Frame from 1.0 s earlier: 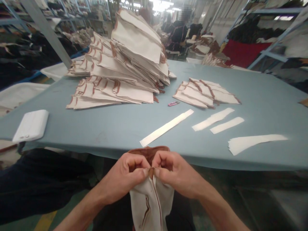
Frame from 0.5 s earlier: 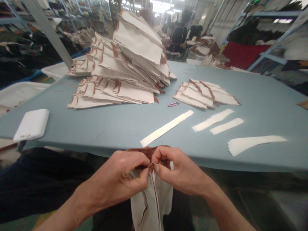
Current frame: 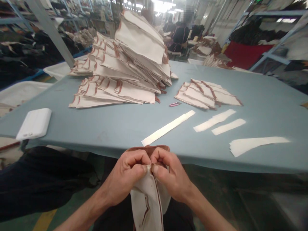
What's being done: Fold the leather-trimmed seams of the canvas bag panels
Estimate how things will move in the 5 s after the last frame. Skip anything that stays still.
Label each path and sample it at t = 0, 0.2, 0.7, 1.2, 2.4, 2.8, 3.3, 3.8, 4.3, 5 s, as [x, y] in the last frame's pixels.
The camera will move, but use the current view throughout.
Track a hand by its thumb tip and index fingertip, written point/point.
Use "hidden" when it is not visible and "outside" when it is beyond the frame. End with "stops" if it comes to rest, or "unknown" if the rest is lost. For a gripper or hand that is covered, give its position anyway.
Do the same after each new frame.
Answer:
cream canvas bag panel with brown leather trim: [150, 192] [148, 193] [148, 196] [144, 195] [149, 179] [146, 176] [148, 186] [136, 176] [141, 178] [148, 181]
left hand: [146, 170]/[142, 177] [146, 171]/[145, 179] [155, 177]/[141, 184] [146, 169]/[134, 178] [149, 163]/[146, 181] [148, 163]/[152, 179] [144, 160]/[142, 179] [128, 159]/[133, 170] [131, 161]/[129, 176] [144, 152]/[149, 144]
right hand: [152, 168]/[156, 170] [151, 168]/[156, 171] [152, 178]/[161, 181] [156, 167]/[155, 173] [158, 166]/[155, 169] [159, 179]/[154, 173] [155, 181]/[147, 173] [144, 171]/[140, 177] [145, 144]/[147, 146] [153, 137]/[152, 145]

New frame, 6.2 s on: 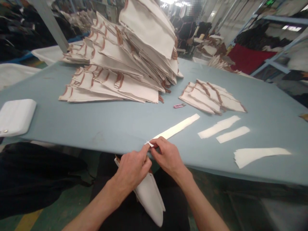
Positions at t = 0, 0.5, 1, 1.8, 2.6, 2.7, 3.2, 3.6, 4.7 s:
cream canvas bag panel with brown leather trim: [147, 192] [147, 193] [151, 192] [148, 191] [156, 190] [155, 190] [155, 186] [155, 184] [159, 168]
thin white tape strip: [174, 130] [173, 131] [175, 131] [172, 133] [172, 130] [174, 128] [185, 121] [203, 106] [234, 91]
long cream tape backing strip: [174, 130] [174, 130] [174, 130] [174, 130] [174, 130] [174, 130] [174, 130] [174, 130] [178, 135]
left hand: [145, 158]/[148, 148] [144, 158]/[147, 146] [143, 154]/[148, 144] [142, 154]/[145, 150] [150, 160]/[152, 142] [151, 159]/[152, 142] [150, 160]/[151, 143] [150, 160]/[151, 143] [153, 143]/[157, 138]
right hand: [154, 149]/[150, 146] [157, 140]/[157, 147] [151, 147]/[157, 150] [163, 137]/[166, 146] [163, 134]/[164, 142] [172, 127]/[173, 135] [203, 104]/[206, 104] [224, 79]/[219, 84] [249, 75]/[243, 78]

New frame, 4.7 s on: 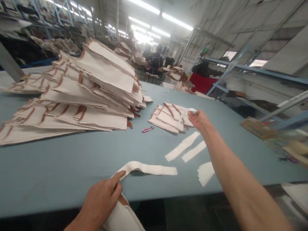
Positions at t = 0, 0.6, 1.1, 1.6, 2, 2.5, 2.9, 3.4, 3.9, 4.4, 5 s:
cream canvas bag panel with brown leather trim: [121, 217] [119, 230] outside outside outside outside outside outside outside outside outside
thin white tape strip: [189, 116] [161, 125] [115, 199] [122, 218] outside outside outside outside outside outside outside
left hand: [116, 183]/[123, 173] [108, 192]/[109, 198] outside/[132, 186] [117, 222]/[125, 221] outside [69, 226]/outside outside outside outside [93, 228]/outside [96, 225]/outside
right hand: [192, 106]/[190, 107] [169, 117]/[167, 119] [144, 186]/[141, 196] outside outside outside outside outside outside outside outside

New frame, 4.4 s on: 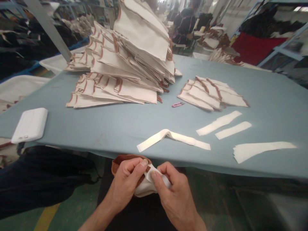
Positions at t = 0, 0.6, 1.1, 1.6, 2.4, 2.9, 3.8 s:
cream canvas bag panel with brown leather trim: [143, 181] [145, 181] [143, 178] [139, 176] [143, 185] [147, 201] [145, 191]
thin white tape strip: [156, 177] [157, 174] [156, 174] [154, 175] [150, 187] [161, 220] [154, 212]
left hand: [149, 161]/[143, 178] [149, 161]/[143, 178] [145, 161]/[142, 177] [142, 172]/[146, 177] [143, 175]/[148, 179] [143, 189]/[151, 194] [140, 182]/[151, 183]
right hand: [152, 171]/[156, 182] [153, 168]/[156, 178] [152, 167]/[155, 175] [147, 169]/[153, 178] [150, 165]/[154, 176] [157, 189]/[146, 160] [148, 187]/[154, 187]

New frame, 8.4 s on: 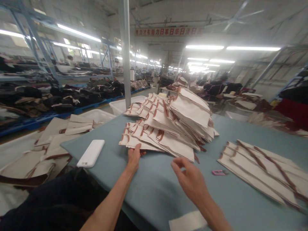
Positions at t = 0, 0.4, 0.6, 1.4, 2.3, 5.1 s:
small batch of leather-trimmed canvas panels: hidden [140, 153] [146, 174] [150, 184] stops
cream canvas bag panel with brown leather trim: hidden [152, 158] [164, 186] [160, 195] [147, 179] outside
right hand: [173, 166]/[173, 168] [162, 144]/[163, 142] [163, 145]/[163, 144] [149, 213]/[153, 197] [160, 170]/[163, 179] outside

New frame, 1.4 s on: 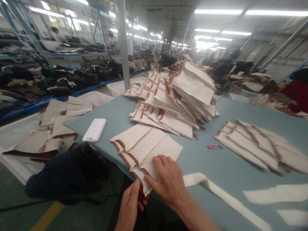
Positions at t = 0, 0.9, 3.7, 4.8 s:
cream canvas bag panel with brown leather trim: [159, 162] [148, 150] outside outside
left hand: [142, 179]/[147, 192] [150, 169]/[149, 171] outside outside
right hand: [149, 175]/[153, 164] [159, 143]/[162, 150] outside outside

